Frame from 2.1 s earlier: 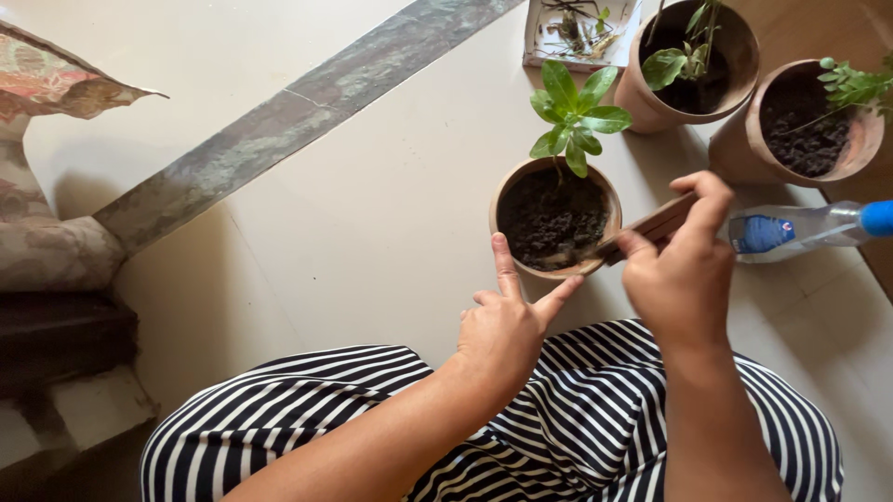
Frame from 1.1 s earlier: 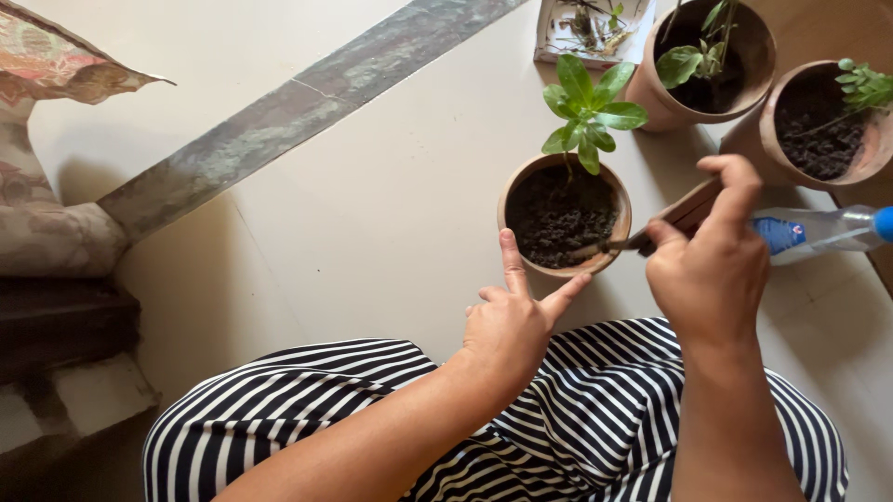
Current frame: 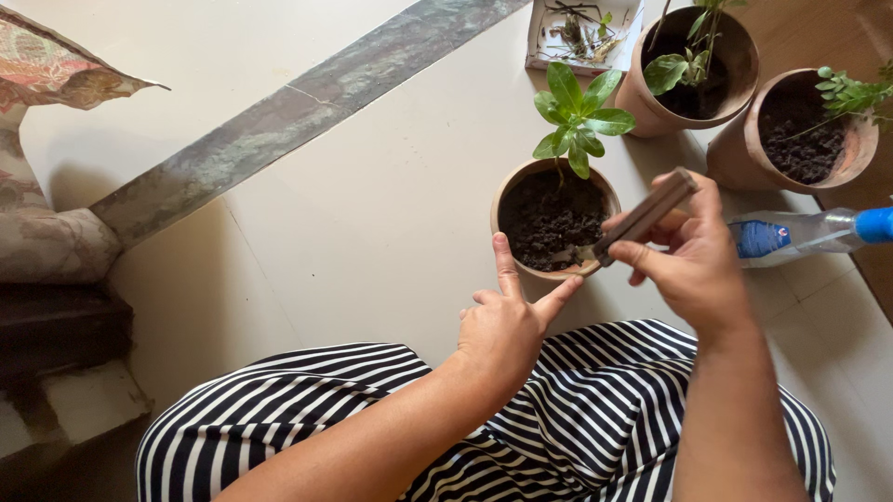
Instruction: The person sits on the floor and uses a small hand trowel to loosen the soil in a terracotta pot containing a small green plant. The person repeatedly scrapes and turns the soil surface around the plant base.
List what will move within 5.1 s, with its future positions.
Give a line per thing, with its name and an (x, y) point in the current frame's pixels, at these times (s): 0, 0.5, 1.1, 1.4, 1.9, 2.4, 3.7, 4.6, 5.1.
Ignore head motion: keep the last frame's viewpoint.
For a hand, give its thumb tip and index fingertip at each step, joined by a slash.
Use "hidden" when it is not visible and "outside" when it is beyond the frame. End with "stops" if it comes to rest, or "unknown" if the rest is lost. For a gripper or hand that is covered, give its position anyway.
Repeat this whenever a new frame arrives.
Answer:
small wooden-handled trowel: (631, 227) (626, 221) (651, 216) (667, 210) (638, 214) (674, 210) (630, 200) (619, 207) (645, 200)
right hand: (616, 245)/(659, 184) (601, 230)/(630, 198) (622, 217)/(654, 202) (646, 201)/(675, 191) (611, 207)/(650, 193) (655, 200)/(703, 189) (611, 219)/(666, 158) (586, 214)/(622, 190) (624, 203)/(716, 156)

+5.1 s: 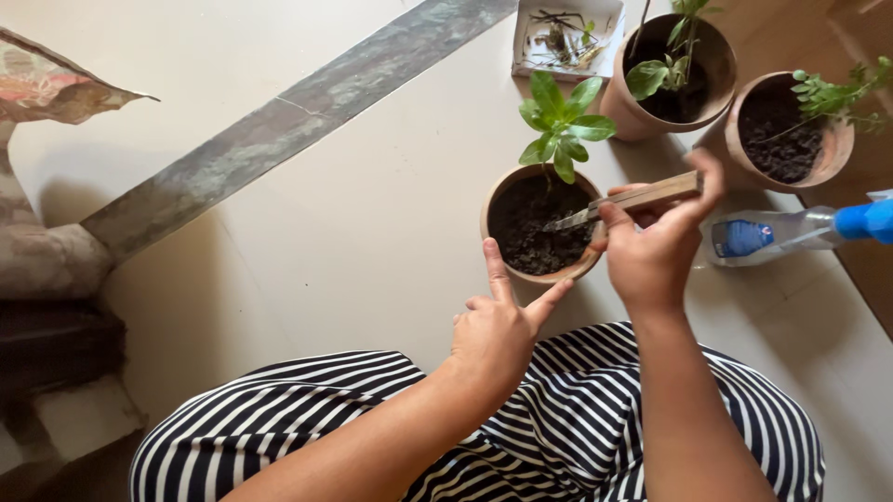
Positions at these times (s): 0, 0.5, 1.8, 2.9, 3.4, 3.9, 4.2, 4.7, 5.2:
small wooden-handled trowel: (628, 201) (610, 206) (614, 198) (623, 203) (629, 199) (622, 201) (629, 203) (616, 216) (605, 205)
right hand: (608, 204)/(694, 157) (591, 211)/(670, 160) (610, 207)/(680, 157) (605, 202)/(659, 171) (615, 195)/(692, 163) (609, 202)/(678, 167) (615, 205)/(684, 173) (596, 208)/(663, 178) (596, 217)/(659, 181)

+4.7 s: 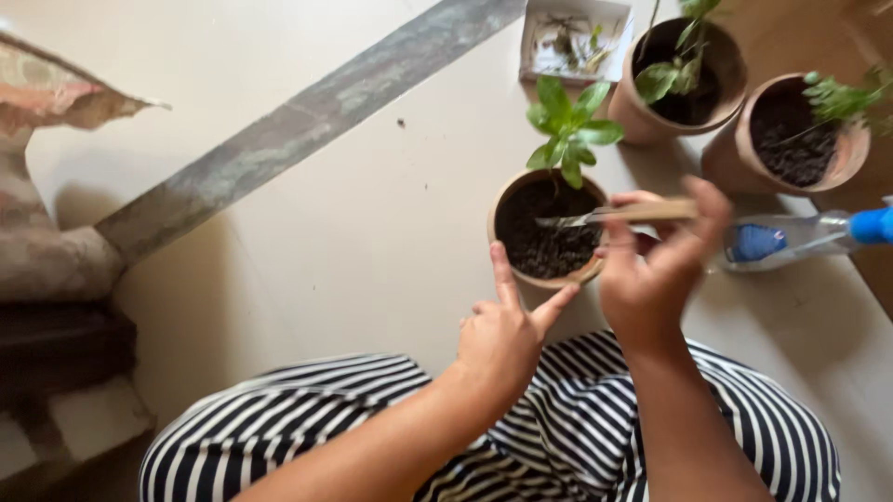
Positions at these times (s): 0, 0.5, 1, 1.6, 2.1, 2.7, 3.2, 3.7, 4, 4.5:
small wooden-handled trowel: (625, 215) (615, 204) (622, 207) (639, 210) (661, 221) (680, 226) stops
small dark clump of soil: (400, 123) (400, 123) (400, 123) (400, 123) (400, 123) (400, 123) (400, 123) (422, 131) (415, 143) hidden
left hand: (511, 319)/(577, 280) (511, 314)/(579, 272) (511, 320)/(575, 276) (517, 318)/(579, 272) (517, 322)/(509, 309) (480, 296)/(458, 290) (445, 256)/(412, 254) (414, 254)/(406, 249) (414, 262)/(404, 251) (406, 263)/(412, 260)
right hand: (605, 206)/(674, 175) (604, 216)/(669, 179) (605, 214)/(674, 167) (616, 209)/(690, 181) (572, 238)/(583, 233) (428, 136)/(434, 128) (435, 143)/(439, 142) (434, 136)/(438, 123) (427, 143)/(431, 141) (583, 234)/(598, 230)

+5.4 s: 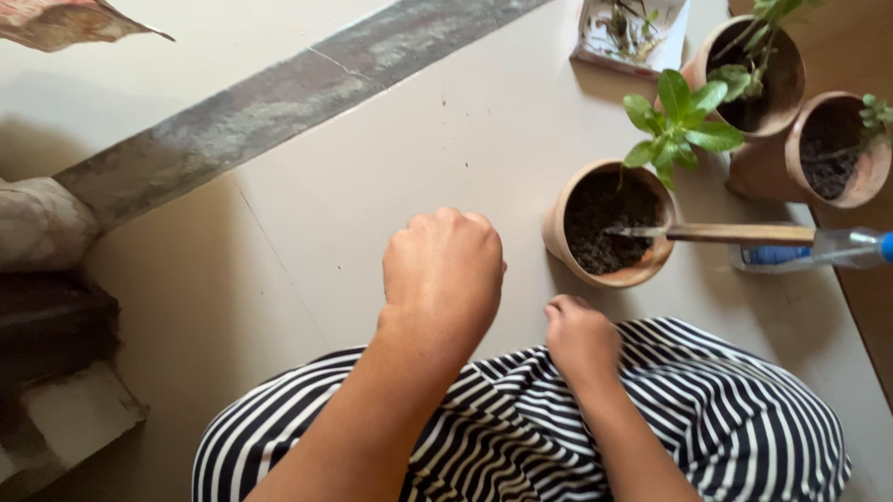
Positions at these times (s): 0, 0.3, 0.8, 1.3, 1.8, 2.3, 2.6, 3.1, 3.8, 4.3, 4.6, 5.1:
small wooden-handled trowel: (714, 233) (714, 233) (714, 233) (714, 233) (714, 233) (714, 233) (714, 233) (693, 227) (698, 210) (695, 221) (730, 228) (721, 225)
left hand: (496, 262)/(468, 259) (463, 256)/(455, 266) (434, 255)/(440, 252) (435, 259)/(442, 252) (493, 257)/(496, 247) (554, 296)/(579, 240) (544, 303)/(575, 248) (538, 309)/(588, 252) (540, 313)/(605, 275) (545, 308)/(603, 275) stops
right hand: (551, 307)/(554, 305) (637, 249)/(650, 250) (487, 206)/(484, 164) (493, 211)/(489, 186) (631, 226)/(645, 231) (621, 234)/(636, 225) (641, 246)/(638, 222) (703, 236)/(730, 203) (717, 200)/(761, 194) (709, 214)/(756, 205) (717, 214)/(794, 200) (727, 213)/(819, 200)

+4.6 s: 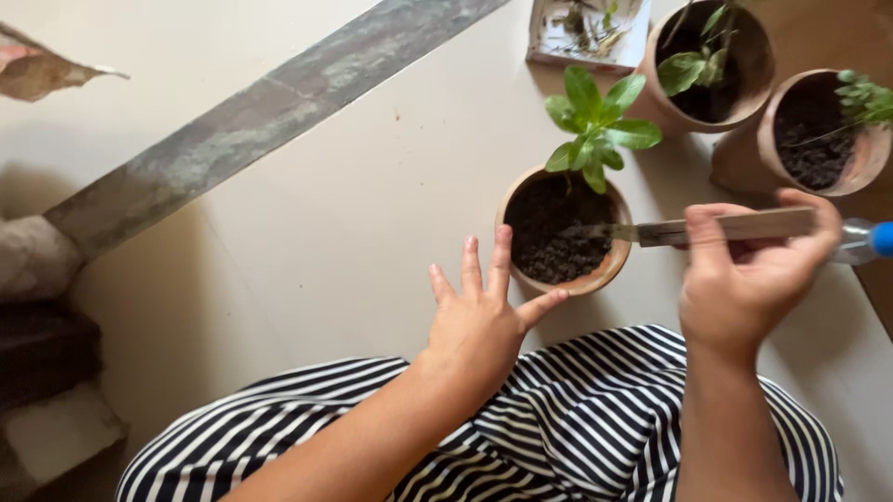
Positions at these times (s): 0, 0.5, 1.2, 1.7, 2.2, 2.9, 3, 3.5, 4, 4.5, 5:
small wooden-handled trowel: (698, 229) (683, 226) (662, 231) (660, 231) (666, 243) (672, 245) (691, 251) (701, 250) (683, 237) (693, 245) (692, 242)
right hand: (675, 215)/(748, 196) (678, 214)/(765, 194) (660, 224)/(741, 200) (655, 209)/(728, 196) (645, 226)/(713, 203) (668, 229)/(740, 213) (680, 224)/(755, 212) (675, 227)/(751, 210) (678, 227)/(746, 210) (691, 222)/(768, 212) (684, 225)/(753, 204)

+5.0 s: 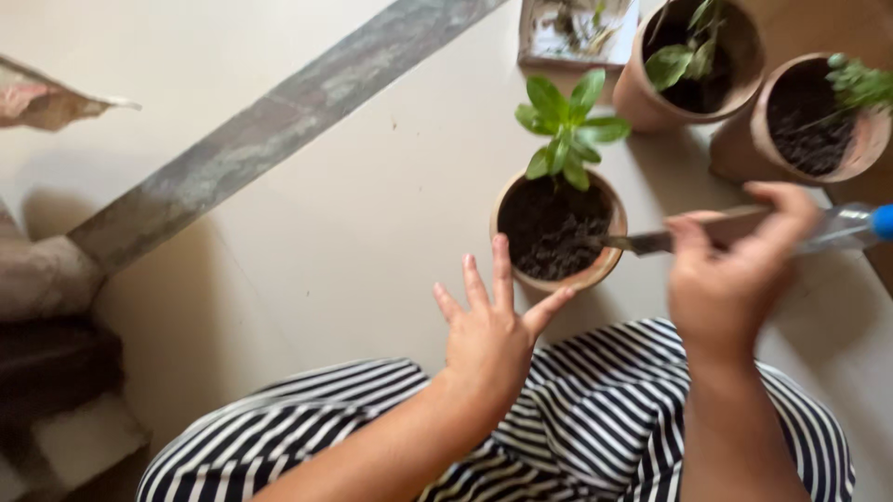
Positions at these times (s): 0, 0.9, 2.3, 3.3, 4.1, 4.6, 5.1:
small wooden-handled trowel: (684, 234) (670, 238) (628, 222) (648, 207) (652, 212) (679, 214) (659, 211)
right hand: (674, 217)/(740, 192) (664, 221)/(727, 185) (604, 231)/(642, 202) (638, 207)/(731, 168) (651, 210)/(733, 166) (657, 213)/(726, 177) (639, 206)/(757, 171)

